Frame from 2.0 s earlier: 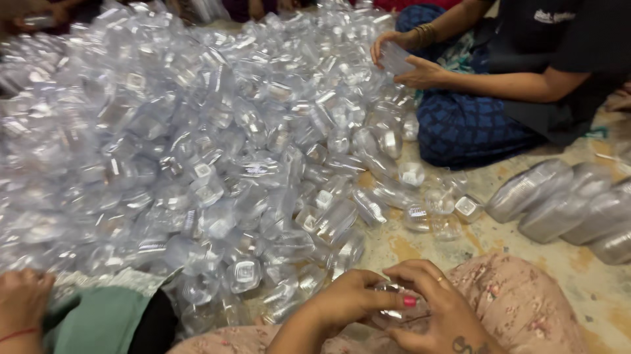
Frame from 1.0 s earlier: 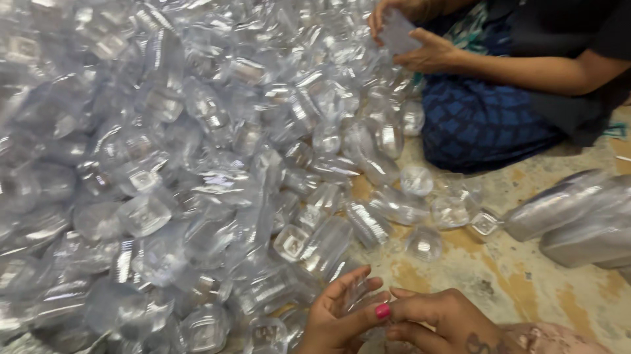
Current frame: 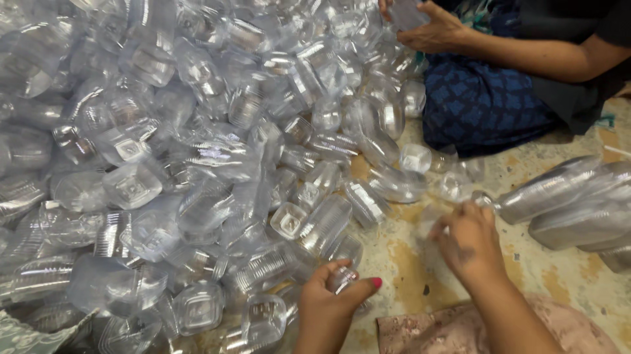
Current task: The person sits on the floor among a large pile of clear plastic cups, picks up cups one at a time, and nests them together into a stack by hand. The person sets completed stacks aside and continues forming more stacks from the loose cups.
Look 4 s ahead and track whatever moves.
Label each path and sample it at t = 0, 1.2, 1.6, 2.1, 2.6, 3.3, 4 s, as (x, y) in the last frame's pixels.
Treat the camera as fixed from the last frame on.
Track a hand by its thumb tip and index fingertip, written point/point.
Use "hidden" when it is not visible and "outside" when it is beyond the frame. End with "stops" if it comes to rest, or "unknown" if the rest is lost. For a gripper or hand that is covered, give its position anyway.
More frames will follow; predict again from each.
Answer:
tall stack of clear plastic cups: (344, 285) (356, 277) (353, 277) (355, 283) (356, 289) (355, 291) (381, 264)
short stack of clear plastic cups: (364, 204) (364, 204) (364, 204) (364, 204) (359, 199) (388, 283) hidden
left hand: (375, 282)/(354, 264) (373, 279)/(355, 254) (382, 281)/(353, 257) (382, 285)/(355, 258) (340, 260)/(346, 245) (367, 270)/(340, 258) (384, 298)/(347, 270)
right hand: (435, 235)/(436, 233) (405, 287)/(384, 264) (398, 293)/(383, 272) (395, 298)/(374, 274) (376, 222)/(339, 185) (396, 301)/(388, 282) (380, 280)/(399, 243)

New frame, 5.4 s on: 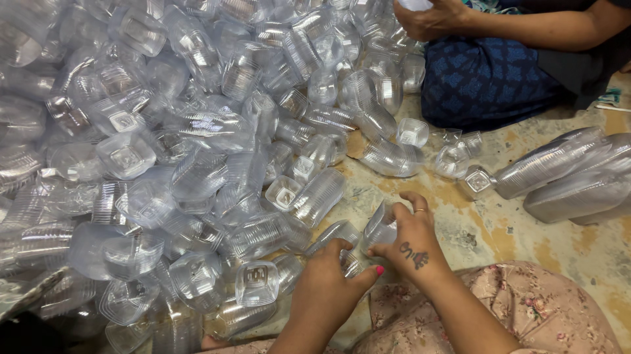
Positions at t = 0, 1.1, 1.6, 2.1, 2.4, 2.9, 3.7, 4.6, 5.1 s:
tall stack of clear plastic cups: (377, 236) (375, 252) (377, 248) (372, 249) (371, 252) (372, 248) (374, 244) (375, 243) (377, 236)
left hand: (378, 272)/(345, 247) (374, 251)/(365, 239) (362, 249)/(363, 232) (359, 244)/(357, 236) (366, 247)/(359, 240) (369, 249)/(361, 241) (372, 257)/(361, 234) (378, 264)/(361, 242) (374, 261)/(350, 229)
right hand: (370, 252)/(390, 219) (389, 260)/(383, 204) (393, 260)/(388, 200) (384, 243)/(378, 199) (388, 257)/(379, 206) (383, 260)/(379, 211) (386, 263)/(378, 212) (391, 265)/(381, 214) (385, 260)/(384, 208)

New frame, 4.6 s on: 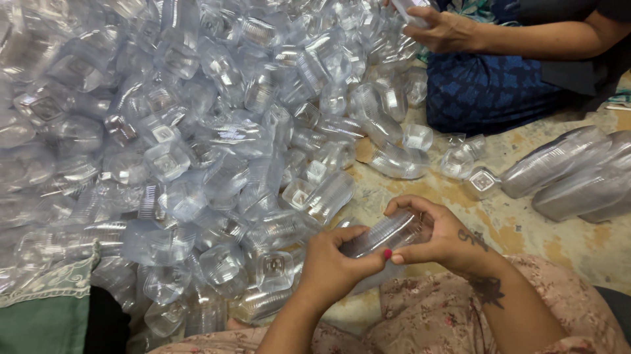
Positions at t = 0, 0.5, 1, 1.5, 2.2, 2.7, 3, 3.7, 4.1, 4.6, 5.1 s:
left hand: (385, 257)/(369, 239) (381, 254)/(359, 227) (382, 260)/(364, 231) (383, 260)/(365, 233) (378, 258)/(364, 229) (379, 254)/(367, 234) (380, 258)/(368, 232) (382, 260)/(370, 233) (386, 254)/(364, 233) stops

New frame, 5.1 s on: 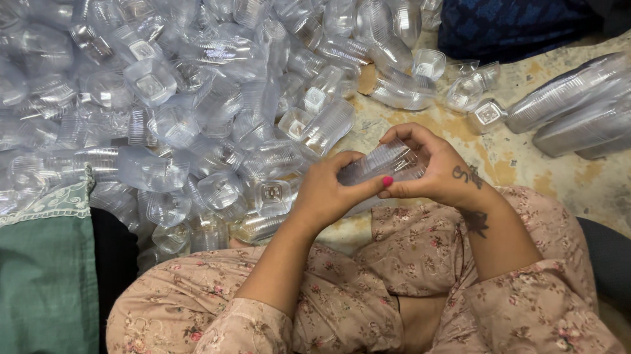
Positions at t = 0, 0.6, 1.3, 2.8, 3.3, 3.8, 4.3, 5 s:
tall stack of clear plastic cups: (379, 167) (381, 168) (380, 172) (348, 142) (346, 152) (354, 146) stops
left hand: (384, 184)/(361, 161) (378, 190)/(362, 160) (381, 195)/(361, 163) (334, 134)/(290, 98) (355, 180)/(309, 104) (367, 170)/(314, 116) stops
right hand: (385, 192)/(383, 142) (396, 191)/(390, 142) (396, 193)/(388, 145) (357, 202)/(367, 133) (376, 189)/(380, 131) (401, 162)/(403, 123) (392, 164)/(398, 121) (386, 164)/(393, 119)

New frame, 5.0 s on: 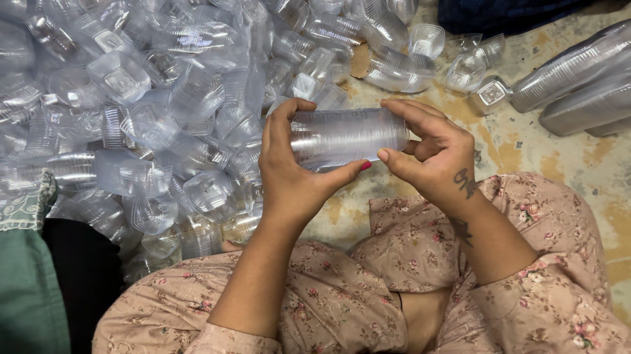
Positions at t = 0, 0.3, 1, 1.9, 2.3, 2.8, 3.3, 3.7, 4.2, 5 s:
tall stack of clear plastic cups: (348, 137) (349, 138) (355, 142) (359, 147) (358, 147) (360, 149) stops
left hand: (363, 164)/(304, 102) (364, 164)/(305, 103) (369, 165)/(317, 107) (370, 171)/(326, 112) (366, 171)/(327, 113) (368, 173)/(331, 115) (364, 173)/(333, 115) (365, 172)/(334, 115) (364, 172)/(333, 116) (368, 175)/(336, 119)
right hand: (382, 153)/(388, 103) (380, 153)/(387, 104) (377, 154)/(381, 108) (370, 164)/(376, 116) (366, 165)/(375, 117) (365, 168)/(376, 121) (360, 170)/(373, 122) (361, 170)/(374, 122) (356, 170)/(372, 123) (353, 172)/(369, 128)

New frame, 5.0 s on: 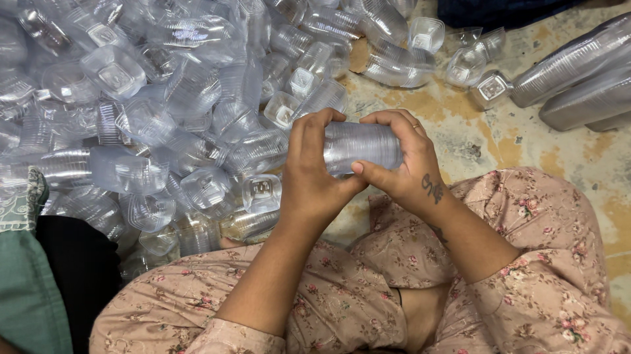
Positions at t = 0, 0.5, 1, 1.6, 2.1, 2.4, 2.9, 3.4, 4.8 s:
tall stack of clear plastic cups: (359, 148) (359, 149) (359, 151) (359, 154) (359, 160) (345, 158) (367, 222) (374, 216) (476, 147)
clear plastic cup: (463, 66) (463, 66) (463, 66) (463, 66) (463, 66) (463, 66) (442, 89) (402, 168) hidden
left hand: (368, 171)/(335, 114) (368, 170)/(336, 115) (370, 173)/(340, 117) (366, 176)/(344, 121) (370, 184)/(348, 119) (364, 146)/(323, 107) (366, 148)/(380, 167) (389, 155)/(400, 170) (388, 165)/(370, 157)
right hand: (353, 168)/(369, 123) (353, 167)/(370, 125) (352, 170)/(370, 127) (351, 170)/(360, 132) (353, 163)/(356, 138) (379, 138)/(355, 144) (447, 104)/(445, 93) (431, 171)/(410, 164) (506, 164)/(453, 136)

